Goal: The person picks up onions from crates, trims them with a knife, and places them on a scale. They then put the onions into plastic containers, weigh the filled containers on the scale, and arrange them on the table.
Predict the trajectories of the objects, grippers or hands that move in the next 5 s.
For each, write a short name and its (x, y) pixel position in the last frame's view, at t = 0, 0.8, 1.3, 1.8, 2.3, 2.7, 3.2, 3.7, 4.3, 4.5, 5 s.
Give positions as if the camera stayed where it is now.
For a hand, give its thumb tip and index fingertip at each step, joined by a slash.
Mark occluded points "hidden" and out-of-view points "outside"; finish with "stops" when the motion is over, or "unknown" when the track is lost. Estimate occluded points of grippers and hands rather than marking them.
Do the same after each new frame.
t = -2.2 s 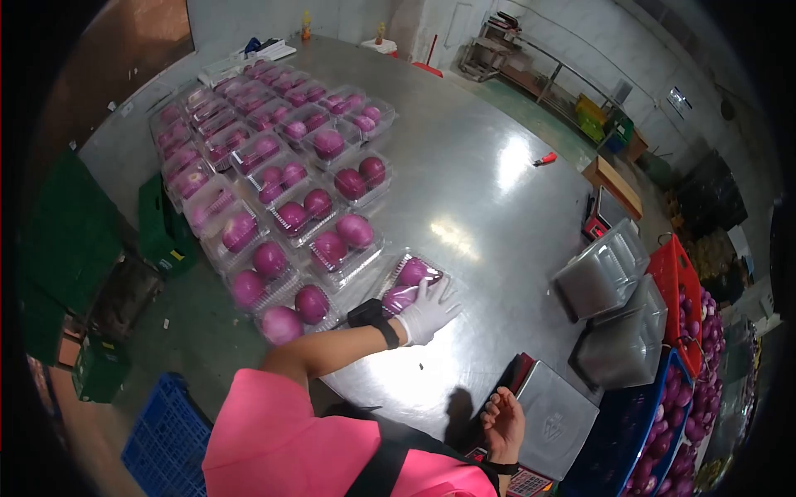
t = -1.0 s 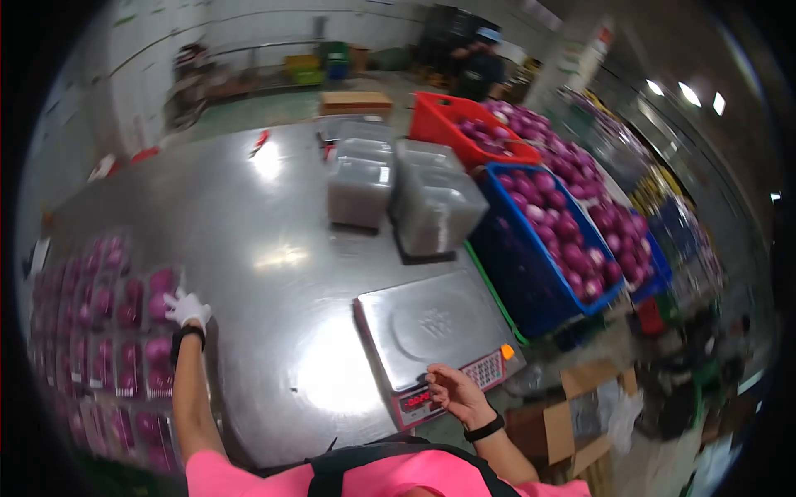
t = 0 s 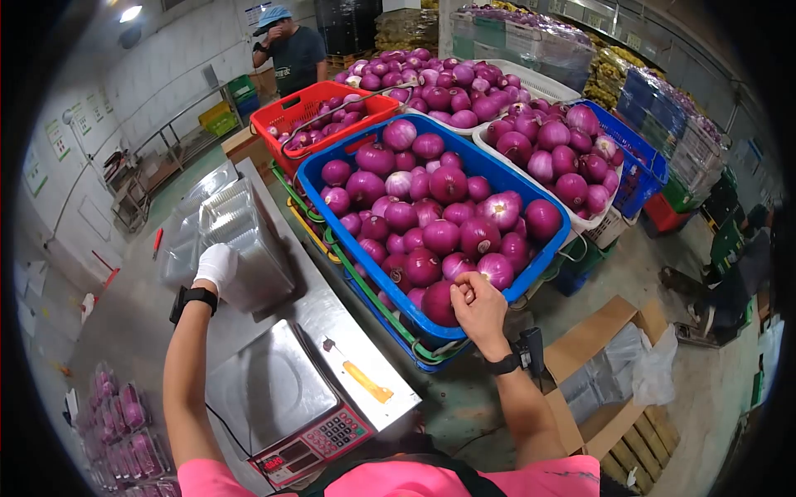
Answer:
clear plastic clamshell container: (236, 239) (246, 381) (263, 324) (255, 344) (219, 394) (221, 403) (226, 422) (236, 429) (169, 443) (145, 443) hidden
red onion: (399, 134) (399, 134) (395, 130) (391, 105) (305, 249) (231, 414) (235, 426) (239, 427) (167, 444) (144, 443) hidden
left hand: (231, 255)/(227, 258) (250, 419)/(246, 416) (292, 377)/(275, 366) (266, 391)/(256, 381) (263, 440)/(253, 430) (277, 446)/(269, 440) (184, 447)/(193, 437) (251, 452)/(233, 436) (173, 469)/(176, 467) (158, 458)/(161, 458) (157, 319)/(166, 307)
right hand: (456, 286)/(461, 282) (425, 149)/(435, 138) (394, 145)/(398, 115) (391, 107)/(394, 95) (358, 210)/(306, 243) (255, 426)/(243, 378) (330, 376)/(332, 385) (305, 397)/(315, 413) (244, 440)/(241, 432) (281, 425)/(280, 419) (392, 342)/(395, 328)

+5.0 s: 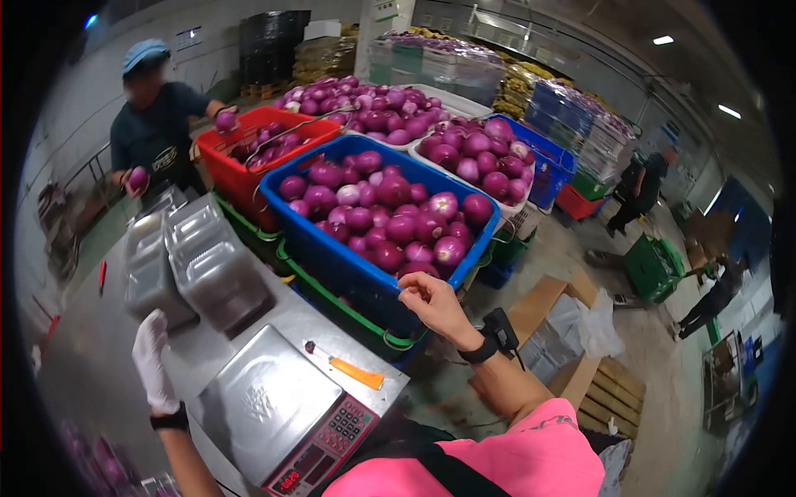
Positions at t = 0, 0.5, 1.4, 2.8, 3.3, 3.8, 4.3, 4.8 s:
clear plastic clamshell container: hidden (212, 250) (255, 384) (258, 381) (230, 409) (230, 409) (254, 407) (258, 407)
red onion: (326, 174) (326, 174) (326, 174) (291, 197) (259, 428) (271, 415) stops
left hand: (150, 326)/(157, 315) (208, 266)/(205, 268) (276, 411)/(274, 415) (270, 364)/(282, 344) (228, 444)/(229, 412) (237, 445)/(209, 427) (259, 449)/(228, 441) (199, 420)/(206, 402)
right hand: (404, 295)/(401, 286) (416, 183)/(415, 180) (344, 122)/(347, 130) (303, 199)/(289, 179) (293, 391)/(271, 393) (275, 374)/(254, 407) (274, 405)/(248, 371) (311, 357)/(323, 395)

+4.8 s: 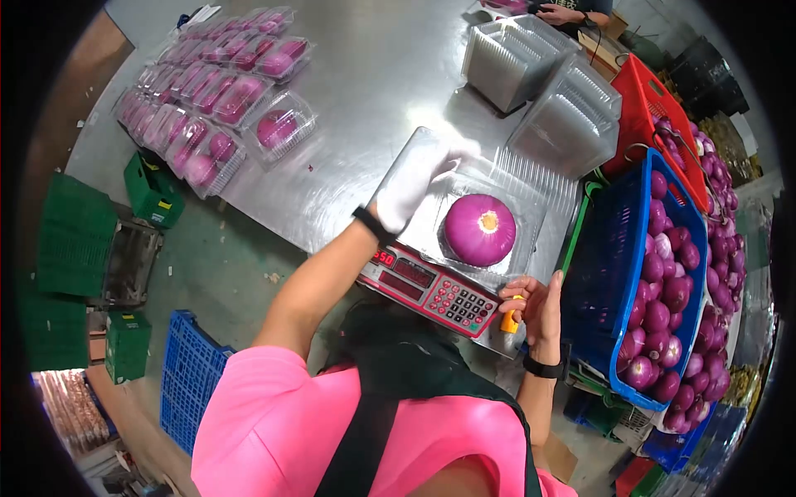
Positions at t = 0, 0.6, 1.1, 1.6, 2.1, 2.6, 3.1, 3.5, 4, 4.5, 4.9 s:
clear plastic clamshell container: (488, 217) (448, 223) (226, 190) (237, 182) stops
red onion: (480, 230) (455, 225) (224, 191) (235, 183) stops
clear plastic clamshell container: hidden hidden hidden hidden hidden (605, 69) (479, 215) stops
left hand: (452, 146)/(471, 151) (392, 238)/(401, 251) (221, 218)/(228, 219) (462, 142)/(482, 139) unknown
right hand: (561, 270)/(515, 289) (498, 269)/(492, 282) (430, 254)/(423, 245) (548, 288)/(547, 278) unknown

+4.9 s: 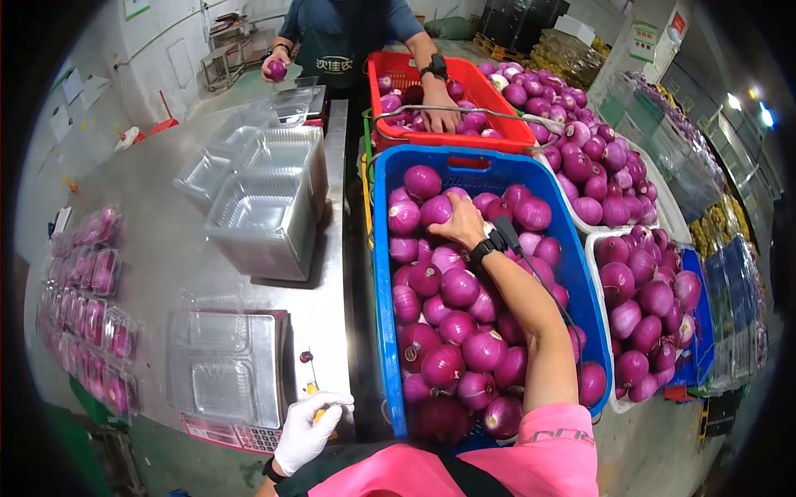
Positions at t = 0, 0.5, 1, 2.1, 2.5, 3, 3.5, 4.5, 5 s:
red onion: (439, 212) (460, 224) (349, 368) (294, 452) (302, 490) outside (223, 468) (244, 470) (241, 477)
knife with yellow-orange handle: (313, 391) (313, 391) (313, 391) (313, 391) (313, 391) (313, 391) (319, 396) outside outside
left hand: (339, 410)/(348, 401) (350, 392)/(360, 370) (302, 387)/(335, 362) outside/(245, 431) outside/(279, 465) outside/(285, 475) (171, 482)/(207, 450) outside/(233, 466) outside/(231, 474)
right hand: (432, 228)/(449, 193) (483, 205)/(466, 206) (351, 382)/(353, 339) (305, 480)/(306, 436) outside/(292, 471) (316, 475)/(307, 462) (315, 417)/(325, 406) outside outside

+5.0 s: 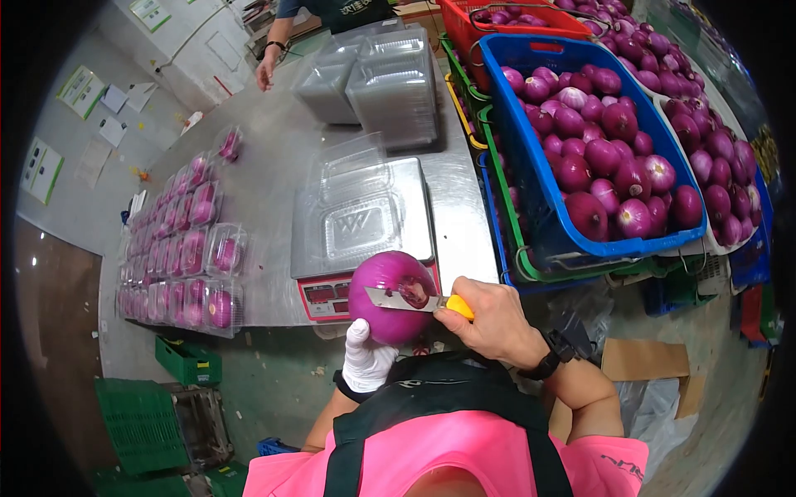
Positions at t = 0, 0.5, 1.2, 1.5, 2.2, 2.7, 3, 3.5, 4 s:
clear plastic clamshell container: (358, 214) (358, 214) (358, 214) (358, 214) (358, 214) (346, 207) (334, 224) (332, 212) (241, 168)
red onion: (393, 297) (383, 289) (347, 278) (338, 221) (338, 222) (338, 222) (335, 222) (328, 210) (239, 167)
knife with yellow-orange handle: (442, 303) (491, 285) (456, 268) (483, 274) (441, 253) (439, 294) stops
left hand: (364, 322)/(387, 279) (335, 302)/(384, 266) (294, 290)/(334, 250) (347, 248)/(321, 192) (251, 215)/(267, 207) (284, 167)/(304, 165) (282, 231)/(289, 218) (283, 233)/(291, 242) (214, 181)/(220, 181)
right hand: (434, 315)/(461, 303) (481, 271)/(476, 286) (428, 282)/(431, 276) (458, 282)/(459, 279) (435, 247)/(441, 235) (388, 224)/(364, 270) (372, 248)/(366, 270) (362, 239)/(362, 247) (325, 234)/(322, 237)

